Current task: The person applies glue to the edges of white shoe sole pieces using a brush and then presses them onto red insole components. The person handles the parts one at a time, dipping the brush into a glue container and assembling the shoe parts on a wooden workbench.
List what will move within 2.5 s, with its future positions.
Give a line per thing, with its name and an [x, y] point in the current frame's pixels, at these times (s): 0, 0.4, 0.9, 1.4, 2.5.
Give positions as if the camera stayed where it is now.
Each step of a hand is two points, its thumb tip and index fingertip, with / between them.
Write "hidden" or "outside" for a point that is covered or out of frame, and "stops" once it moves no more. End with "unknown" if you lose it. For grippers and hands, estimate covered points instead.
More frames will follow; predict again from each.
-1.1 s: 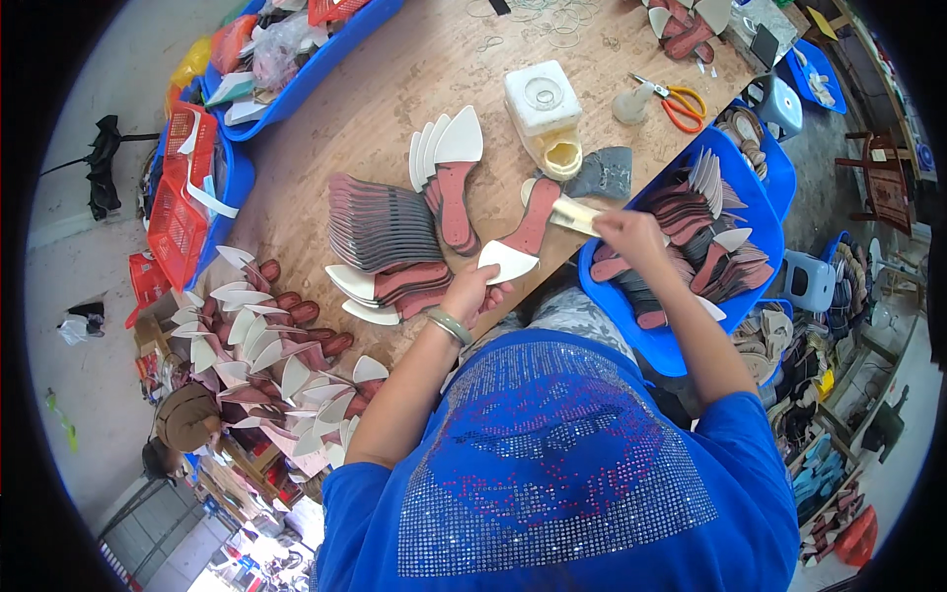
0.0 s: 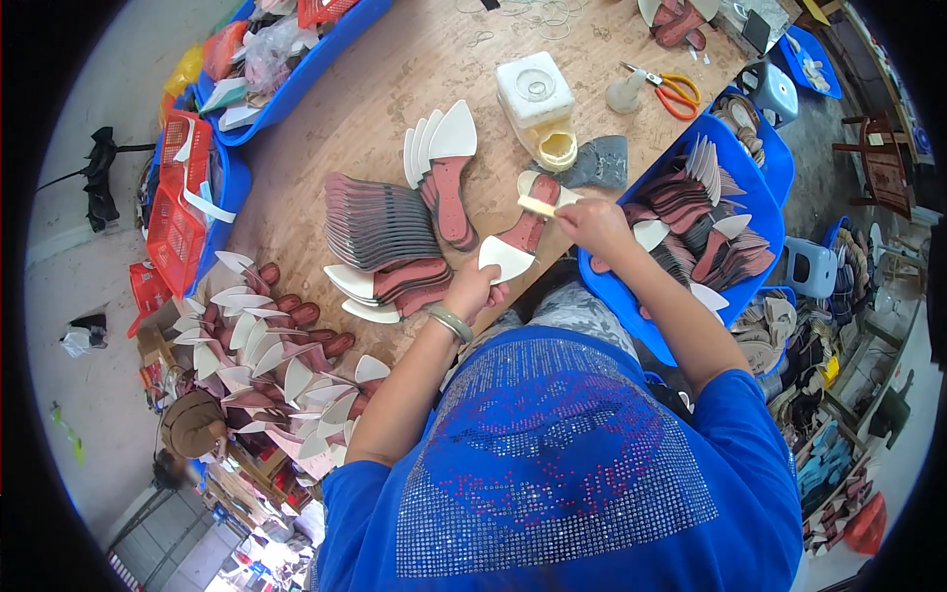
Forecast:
red insole with white pointed toe: [524, 234] [526, 228] [526, 233] [527, 238] [373, 116]
cream-colored glue brush: [545, 210] [510, 234] [552, 203] [564, 229] [567, 197]
left hand: [498, 269]/[507, 267] [502, 268]/[509, 264] [500, 268]/[507, 268] [497, 270]/[504, 276] [363, 131]/[371, 134]
right hand: [560, 219]/[563, 218] [535, 239]/[534, 233] [567, 213]/[568, 209] [584, 243]/[583, 237] [595, 225]/[594, 214]

